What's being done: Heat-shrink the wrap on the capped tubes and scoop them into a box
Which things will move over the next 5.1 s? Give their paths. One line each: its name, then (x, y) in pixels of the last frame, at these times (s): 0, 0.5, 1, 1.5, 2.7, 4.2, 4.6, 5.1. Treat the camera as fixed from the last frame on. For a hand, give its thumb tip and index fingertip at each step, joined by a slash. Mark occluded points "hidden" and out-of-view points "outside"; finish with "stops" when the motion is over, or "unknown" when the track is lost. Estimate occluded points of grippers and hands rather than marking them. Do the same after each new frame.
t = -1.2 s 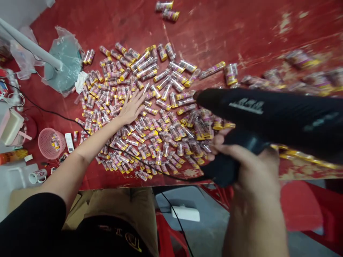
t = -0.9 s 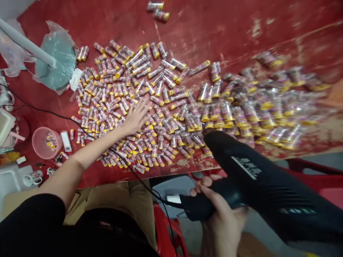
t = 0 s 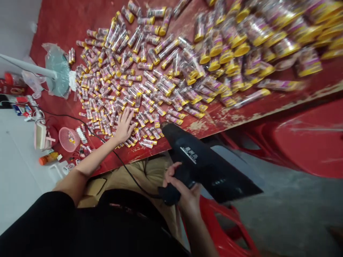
black heat gun: (197, 163) (202, 164) (217, 175) (234, 187) (256, 182) hidden (328, 117) (240, 131)
pile of yellow-capped tubes: (147, 75) (149, 77) (152, 75) (151, 77) (161, 67) (174, 47) (184, 46) (183, 48)
left hand: (137, 124)/(135, 110) (154, 103)/(153, 90) (156, 131)/(162, 119) (166, 144)/(175, 136) (177, 119)/(185, 105) (227, 9)/outside outside outside

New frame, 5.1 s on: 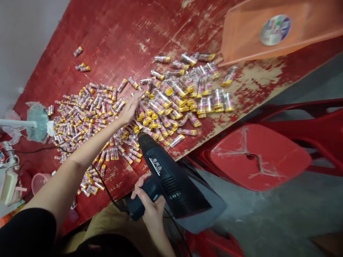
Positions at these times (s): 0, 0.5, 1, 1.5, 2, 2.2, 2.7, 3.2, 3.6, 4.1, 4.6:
black heat gun: (163, 178) (143, 183) (194, 188) (181, 163) (161, 163) (157, 161) (138, 157) (159, 147) (138, 134) (125, 133) (117, 128)
pile of yellow-capped tubes: (126, 118) (121, 121) (124, 117) (128, 118) (123, 118) (123, 117) (119, 121) (120, 122) (117, 123) (108, 127) (103, 127)
left hand: (136, 99)/(147, 91) (115, 111)/(125, 106) (171, 111)/(178, 91) (132, 113)/(136, 109) (123, 129)/(125, 120) (111, 126)/(112, 120) (110, 142)/(111, 130) (130, 123)/(133, 111) (98, 120)/(98, 111) (96, 136)/(91, 127) (114, 132)/(115, 121)
right hand: (137, 186)/(143, 178) (124, 192)/(127, 187) (154, 188)/(161, 184) (147, 170)/(157, 166) (134, 174)/(143, 167) (132, 174)/(141, 167) (120, 171)/(126, 168) (131, 160)/(142, 154) (122, 151)/(128, 145) (114, 148)/(119, 141) (110, 146)/(117, 140)

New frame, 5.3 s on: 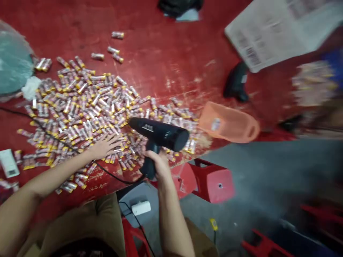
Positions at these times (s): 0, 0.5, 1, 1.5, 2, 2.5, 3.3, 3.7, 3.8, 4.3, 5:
black heat gun: (157, 135) (148, 139) (142, 151) (139, 117) (142, 115) (145, 123) (181, 180) (191, 203) (198, 203) (174, 189) (176, 182)
pile of yellow-capped tubes: (102, 118) (113, 119) (113, 121) (111, 122) (112, 123) (113, 122) (125, 118) (139, 123) (141, 122) (141, 124) (134, 126)
left hand: (117, 150)/(123, 141) (109, 148)/(113, 138) (95, 135)/(93, 122) (104, 126)/(103, 114) (102, 120)/(104, 111) (105, 117)/(104, 105) (140, 155)/(144, 142) (146, 158)/(152, 147) (151, 162)/(160, 154) (124, 142)/(129, 132) (123, 143)/(124, 130)
right hand: (143, 148)/(147, 143) (132, 158)/(137, 152) (126, 172)/(130, 166) (124, 135)/(128, 128) (127, 131)/(132, 126) (130, 141)/(133, 134) (157, 190)/(162, 184) (167, 207)/(169, 201) (171, 206)/(173, 201) (158, 198)/(158, 190) (152, 190)/(156, 186)

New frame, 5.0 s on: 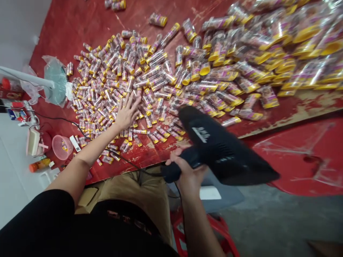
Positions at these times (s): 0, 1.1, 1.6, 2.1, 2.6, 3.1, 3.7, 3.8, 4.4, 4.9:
black heat gun: (214, 148) (222, 163) (217, 173) (203, 160) (181, 166) (284, 179) (303, 128) (278, 120) (203, 105) (188, 69)
pile of yellow-capped tubes: (150, 89) (150, 87) (149, 84) (149, 85) (148, 84) (159, 75) (156, 82) (157, 82) (148, 85) (138, 94)
left hand: (140, 113)/(140, 99) (146, 145)/(151, 133) (168, 120)/(174, 106) (139, 129)/(141, 115) (139, 140)/(137, 120) (232, 97)/(255, 72) (170, 90)/(177, 79) (160, 90)/(167, 79) (138, 96)/(139, 82) (119, 140)/(119, 121)
right hand: (169, 159)/(179, 155) (175, 167)/(186, 162) (176, 175)/(187, 169) (170, 168)/(179, 162) (155, 177)/(162, 170) (216, 172)/(229, 167) (227, 135)/(239, 129) (217, 133)/(227, 127) (171, 127)/(177, 121) (147, 91)/(161, 90)

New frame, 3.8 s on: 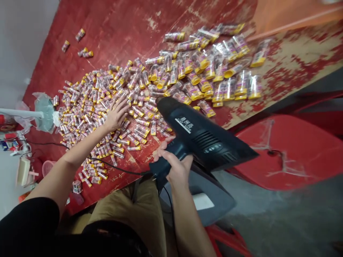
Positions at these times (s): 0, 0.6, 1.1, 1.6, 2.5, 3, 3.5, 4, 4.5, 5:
black heat gun: (195, 136) (144, 129) (120, 109) (107, 83) (102, 65) (118, 60) (113, 16) outside outside outside
pile of yellow-capped tubes: (134, 104) (127, 107) (120, 115) (120, 115) (133, 112) (132, 98) stops
left hand: (127, 114)/(132, 105) (109, 121)/(110, 110) (94, 162)/(92, 145) (110, 122)/(105, 100) (103, 96)/(98, 94) (115, 91)/(109, 90) (119, 64)/(108, 65) (143, 58)/(134, 56) (156, 49)/(145, 43) (149, 31)/(136, 25)
right hand: (160, 149)/(169, 142) (128, 148)/(134, 142) (103, 123)/(114, 120) (88, 99)/(101, 94) (158, 91)/(153, 79) (219, 123)/(240, 112) (229, 132)/(218, 129) (229, 128)/(222, 130) (233, 130)/(215, 131) (230, 129)/(218, 131)

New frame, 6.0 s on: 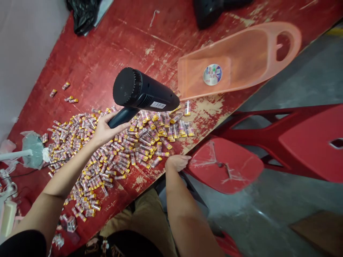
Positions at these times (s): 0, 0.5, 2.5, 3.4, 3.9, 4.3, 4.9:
black heat gun: (139, 93) (127, 80) (71, 121) (70, 134) (88, 126) (62, 154) (65, 181)
pile of yellow-capped tubes: (115, 146) (115, 146) (115, 146) (115, 146) (115, 146) (115, 146) (104, 145)
left hand: (131, 126)/(126, 115) (122, 111)/(116, 104) (74, 145)/(69, 141) (72, 155)/(68, 152) (87, 153)/(84, 146) (67, 179)/(63, 174) (68, 203)/(66, 198)
right hand: (189, 158)/(180, 157) (185, 154)/(181, 157) (189, 163)/(185, 160) (190, 164)/(187, 160) unknown

